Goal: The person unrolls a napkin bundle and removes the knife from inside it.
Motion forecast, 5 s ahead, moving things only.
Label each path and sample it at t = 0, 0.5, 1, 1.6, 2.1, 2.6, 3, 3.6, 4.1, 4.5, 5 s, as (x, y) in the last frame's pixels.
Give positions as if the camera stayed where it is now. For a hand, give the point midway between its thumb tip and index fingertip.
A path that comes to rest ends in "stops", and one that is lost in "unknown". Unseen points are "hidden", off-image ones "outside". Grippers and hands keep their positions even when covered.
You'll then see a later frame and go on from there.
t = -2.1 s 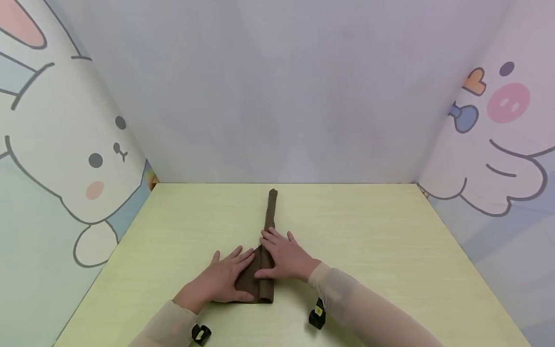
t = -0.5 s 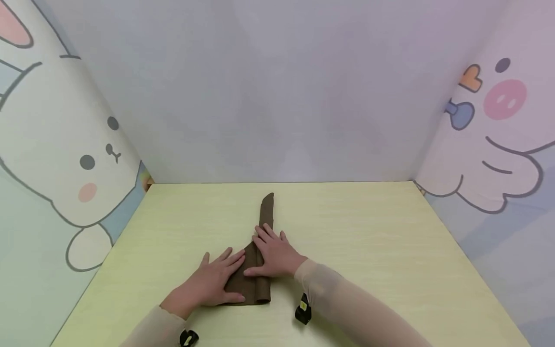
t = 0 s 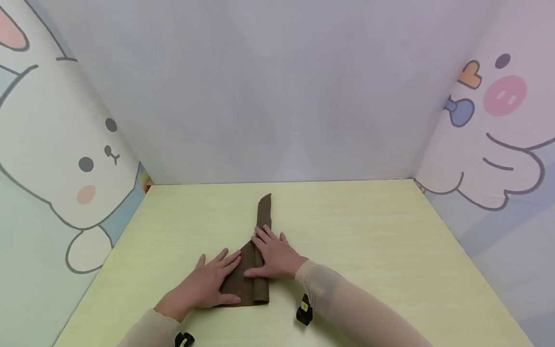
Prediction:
right hand: (246, 257) (252, 257) (254, 256) (260, 255) (268, 255) (270, 253) (256, 266) (265, 267) stops

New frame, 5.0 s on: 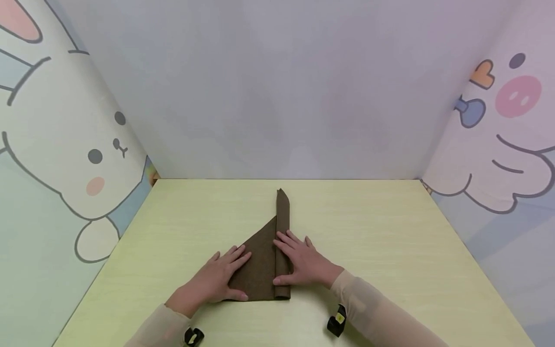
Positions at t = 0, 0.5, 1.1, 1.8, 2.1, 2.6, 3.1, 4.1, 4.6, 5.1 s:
right hand: (273, 263) (276, 264) (274, 262) (256, 261) (257, 262) (259, 262) (261, 261) (272, 261) (279, 260) unknown

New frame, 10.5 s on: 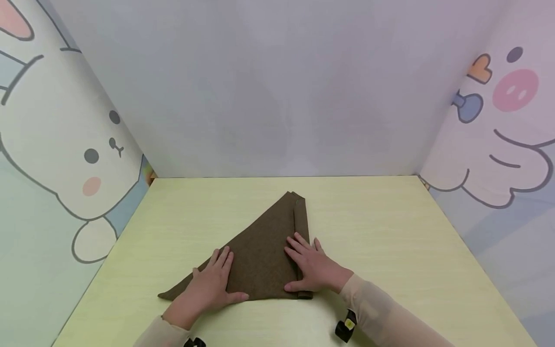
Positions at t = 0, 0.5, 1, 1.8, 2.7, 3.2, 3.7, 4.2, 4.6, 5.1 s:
left hand: (238, 276) (236, 276) (232, 276) (230, 276) (227, 276) (222, 277) (230, 274) (250, 278) (250, 278) unknown

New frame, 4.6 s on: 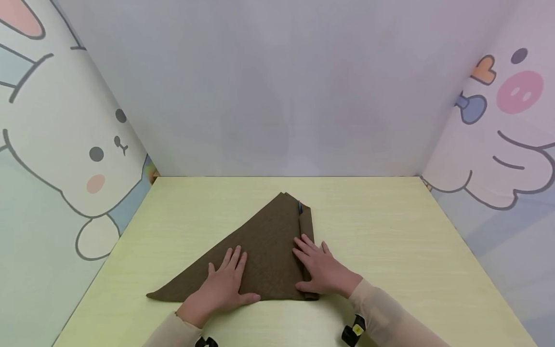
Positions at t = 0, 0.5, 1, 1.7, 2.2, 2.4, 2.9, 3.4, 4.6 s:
iridescent table knife: (301, 209) (304, 208) (307, 210) (309, 213) (311, 214) (311, 214) (315, 217) (318, 218) (305, 218)
right hand: (294, 270) (299, 270) (304, 270) (313, 268) (318, 268) (318, 268) (322, 266) (321, 266) (297, 269)

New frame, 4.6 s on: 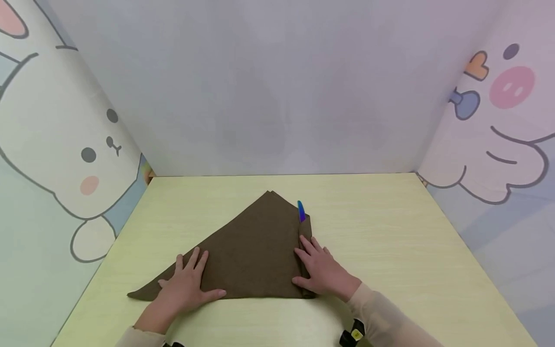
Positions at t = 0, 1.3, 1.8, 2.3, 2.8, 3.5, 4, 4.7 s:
iridescent table knife: (302, 216) (307, 220) (308, 221) (307, 222) (308, 223) (310, 225) (311, 227) (315, 231)
right hand: (295, 267) (310, 265) (313, 265) (313, 264) (299, 263) (308, 263) (314, 262) (323, 260)

